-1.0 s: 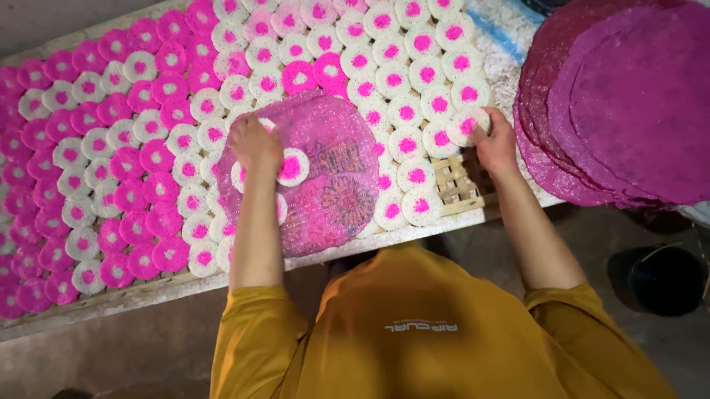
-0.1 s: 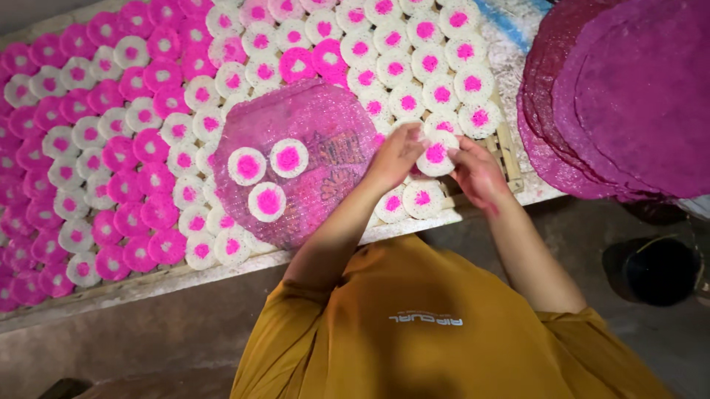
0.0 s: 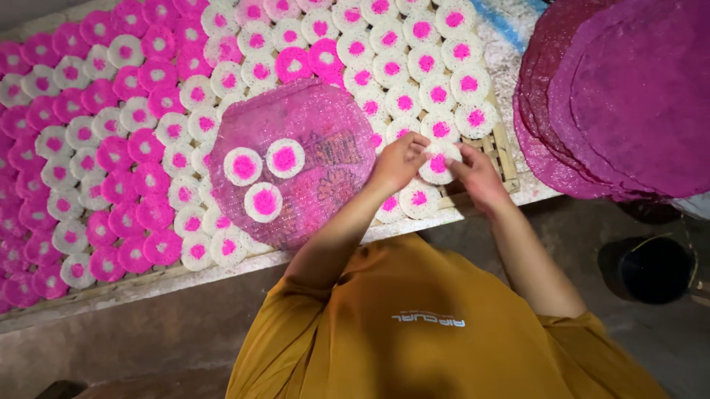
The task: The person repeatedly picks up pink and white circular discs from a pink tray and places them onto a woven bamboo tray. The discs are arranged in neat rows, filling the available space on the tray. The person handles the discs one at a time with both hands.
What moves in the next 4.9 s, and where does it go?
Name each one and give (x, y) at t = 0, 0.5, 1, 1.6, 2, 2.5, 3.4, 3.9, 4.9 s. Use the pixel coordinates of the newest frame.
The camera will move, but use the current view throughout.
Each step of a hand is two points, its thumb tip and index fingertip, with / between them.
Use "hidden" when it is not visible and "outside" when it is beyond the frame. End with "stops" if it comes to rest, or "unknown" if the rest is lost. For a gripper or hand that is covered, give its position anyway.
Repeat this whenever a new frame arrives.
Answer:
white disc with pink center: (285, 158) (285, 158) (387, 164) (485, 146) (491, 162) stops
white disc with pink center: (243, 166) (243, 166) (243, 166) (243, 166) (244, 173) (252, 144) (454, 199) (455, 201) (454, 204)
white disc with pink center: (263, 202) (263, 202) (263, 202) (263, 202) (263, 202) (263, 202) (263, 202) (263, 202) (476, 187)
left hand: (431, 153)/(427, 143) (344, 135)/(341, 122) (383, 171)/(380, 161) (475, 137)/(477, 121) (275, 169)/(258, 155) (238, 152)/(239, 146) (438, 170)/(431, 158) (417, 162)/(413, 147) (385, 216)/(363, 170)
right hand: (445, 158)/(443, 147) (458, 160)/(473, 135) (402, 162)/(390, 155) (488, 146)/(500, 125) (469, 165)/(485, 144) (423, 164)/(421, 151) (465, 185)/(475, 168) (453, 189)/(454, 174) (496, 184)/(489, 177)

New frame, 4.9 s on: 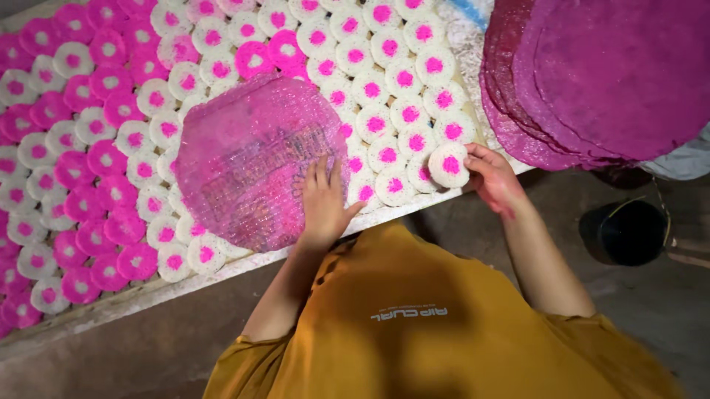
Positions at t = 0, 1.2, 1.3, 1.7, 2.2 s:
white disc with pink center: (449, 165) (473, 171) stops
round pink mesh tray: (262, 162) (282, 172) (283, 177) (440, 75) hidden
left hand: (364, 203)/(337, 159) (318, 203)/(294, 182) (321, 205)/(296, 185) (198, 261)/(157, 284) (103, 295)/(122, 296)
right hand: (469, 160)/(461, 154) (360, 130)/(367, 120) (351, 130)/(359, 122) (391, 92)/(394, 86) (375, 163)/(381, 148)

